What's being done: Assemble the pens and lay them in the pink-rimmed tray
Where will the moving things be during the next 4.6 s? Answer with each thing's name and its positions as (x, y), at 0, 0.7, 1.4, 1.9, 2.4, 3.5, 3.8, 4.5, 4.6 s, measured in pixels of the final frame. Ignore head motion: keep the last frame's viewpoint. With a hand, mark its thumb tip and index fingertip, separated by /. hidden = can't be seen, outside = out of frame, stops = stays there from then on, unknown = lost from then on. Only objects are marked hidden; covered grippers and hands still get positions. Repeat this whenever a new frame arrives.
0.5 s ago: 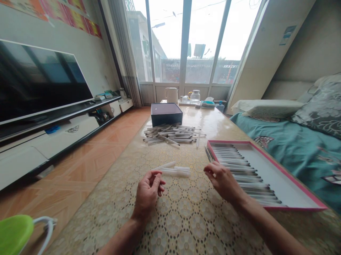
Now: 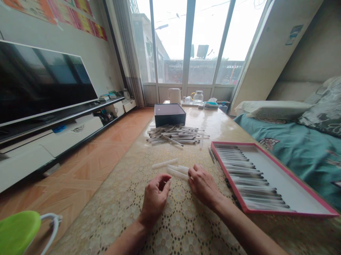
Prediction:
translucent pen barrel: (178, 174) (165, 178) (160, 176) (160, 175) (154, 173) (163, 175) (164, 176) (167, 177) (168, 177)
thin black ink refill: hidden (210, 151) (201, 164) (194, 170) (186, 178) hidden hidden hidden hidden
small black pen end plug: hidden hidden hidden hidden hidden hidden (215, 174) (186, 181) (187, 181)
left hand: (171, 182)/(173, 179) (172, 179)/(172, 181) (166, 174)/(165, 178) (165, 173)/(165, 178) (158, 171)/(157, 173) (163, 176)/(164, 174) (165, 177)/(165, 174) (170, 179)/(171, 177) (171, 179)/(171, 176)
right hand: (192, 178)/(190, 179) (212, 159)/(212, 160) (210, 168)/(209, 168) (201, 176)/(201, 174) (198, 186)/(196, 189) (227, 177)/(222, 177) (218, 177)/(212, 176) (187, 183)/(188, 185) (186, 184)/(188, 185)

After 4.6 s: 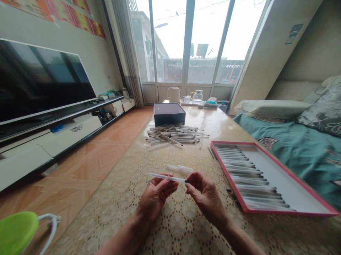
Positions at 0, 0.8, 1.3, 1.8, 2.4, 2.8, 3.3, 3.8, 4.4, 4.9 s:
translucent pen barrel: (167, 177) (169, 179) (170, 179) (170, 180) (170, 180) (170, 180) (171, 181) (197, 170) (203, 169) (189, 184)
clear pen cap: (183, 166) (183, 166) (183, 166) (183, 166) (183, 166) (183, 166) (183, 166) (183, 166) (184, 166) (170, 180)
left hand: (171, 179)/(171, 176) (173, 180)/(174, 178) (174, 181)/(175, 179) (174, 182)/(176, 180) (174, 180)/(175, 178) (174, 180)/(175, 179) (175, 182)/(177, 180) (189, 203)/(189, 193) (186, 170)/(189, 173) (172, 177)/(169, 178)
right hand: (186, 184)/(188, 185) (190, 181)/(186, 189) (187, 186)/(187, 189) (190, 184)/(190, 199) (189, 186)/(187, 189) (189, 186)/(188, 191) (189, 187)/(191, 201) (199, 178)/(196, 182) (204, 175)/(200, 175) (193, 189)/(189, 190)

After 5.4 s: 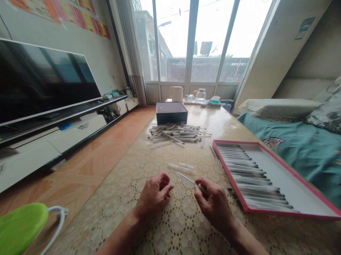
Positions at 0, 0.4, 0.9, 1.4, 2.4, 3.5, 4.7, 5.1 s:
translucent pen barrel: (191, 181) (187, 185) (182, 186) (182, 188) (245, 166) hidden hidden hidden
translucent pen barrel: (181, 169) (181, 169) (181, 169) (181, 169) (181, 169) (179, 185) (158, 173) (154, 170)
thin black ink refill: hidden hidden hidden hidden hidden hidden (205, 146) (186, 176)
clear pen cap: (169, 186) (168, 178) (171, 182) (173, 183) hidden hidden hidden hidden
left hand: (175, 186)/(173, 185) (171, 176)/(171, 179) (173, 177)/(172, 182) (175, 180)/(175, 183) (174, 175)/(175, 175) (175, 185)/(177, 180) (165, 171)/(164, 174) (159, 169)/(159, 170)
right hand: (196, 188)/(195, 191) (195, 192)/(193, 194) (189, 192)/(190, 196) (187, 193)/(186, 205) (252, 168)/(246, 166) (190, 188)/(190, 191) (205, 151)/(207, 150) (196, 184)/(194, 185)

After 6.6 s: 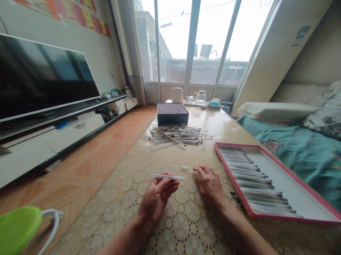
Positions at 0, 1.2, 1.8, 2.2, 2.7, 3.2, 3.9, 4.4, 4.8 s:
small black pen end plug: hidden (202, 173) (190, 181) (191, 183) (191, 182) (193, 184) (193, 186) (193, 185) hidden
left hand: (170, 178)/(169, 175) (171, 177)/(170, 175) (174, 178)/(172, 176) (176, 179)/(174, 178) (175, 178)/(175, 178) (177, 179)/(176, 179) stops
right hand: (198, 177)/(193, 171) (204, 173)/(202, 172) (190, 184)/(189, 183) (192, 183)/(191, 188) (193, 184)/(190, 187) (192, 186)/(191, 191) (193, 186)/(192, 194) (193, 185)/(191, 192) (192, 186)/(191, 196)

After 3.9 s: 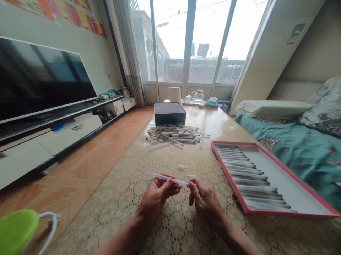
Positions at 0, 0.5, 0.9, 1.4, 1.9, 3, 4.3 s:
translucent pen barrel: (170, 179) (171, 179) (170, 179) (173, 183) (205, 166) (183, 186) (205, 162)
clear pen cap: (191, 176) (191, 176) (191, 176) (191, 176) (191, 176) (167, 179) (198, 154)
left hand: (174, 180)/(173, 180) (173, 179)/(173, 178) (174, 179)/(174, 179) (180, 186)/(181, 185) (194, 198)/(200, 197) (167, 176)/(168, 176) (173, 178)/(173, 172)
right hand: (189, 184)/(188, 193) (189, 184)/(187, 191) (188, 185)/(187, 194) (186, 191)/(186, 198) (207, 175)/(203, 175) (191, 193)/(191, 198) (211, 173)/(206, 175)

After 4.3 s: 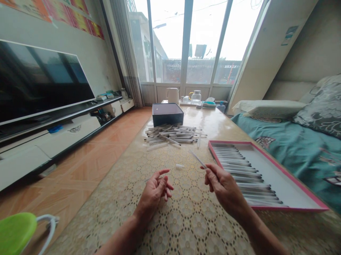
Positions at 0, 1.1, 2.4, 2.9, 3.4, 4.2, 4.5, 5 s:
translucent pen barrel: (200, 161) (219, 146) hidden hidden hidden hidden hidden hidden
translucent pen barrel: (157, 147) (157, 147) (157, 147) (157, 146) (155, 146) (160, 175) (160, 175) (176, 183)
thin black ink refill: hidden hidden (201, 151) (198, 159) (193, 171) (188, 182) (184, 185) (186, 187)
left hand: (170, 177)/(170, 172) (173, 179)/(173, 178) (188, 205)/(192, 204) (161, 155)/(163, 150) (159, 153)/(160, 151) (154, 172)/(156, 173) (155, 171)/(157, 173) (177, 180)/(178, 183)
right hand: (206, 172)/(202, 174) (216, 160)/(211, 157) (200, 159)/(204, 155) (202, 170)/(202, 169) (203, 178)/(200, 178) (197, 188)/(199, 193) (194, 191)/(196, 196) (197, 187)/(191, 189)

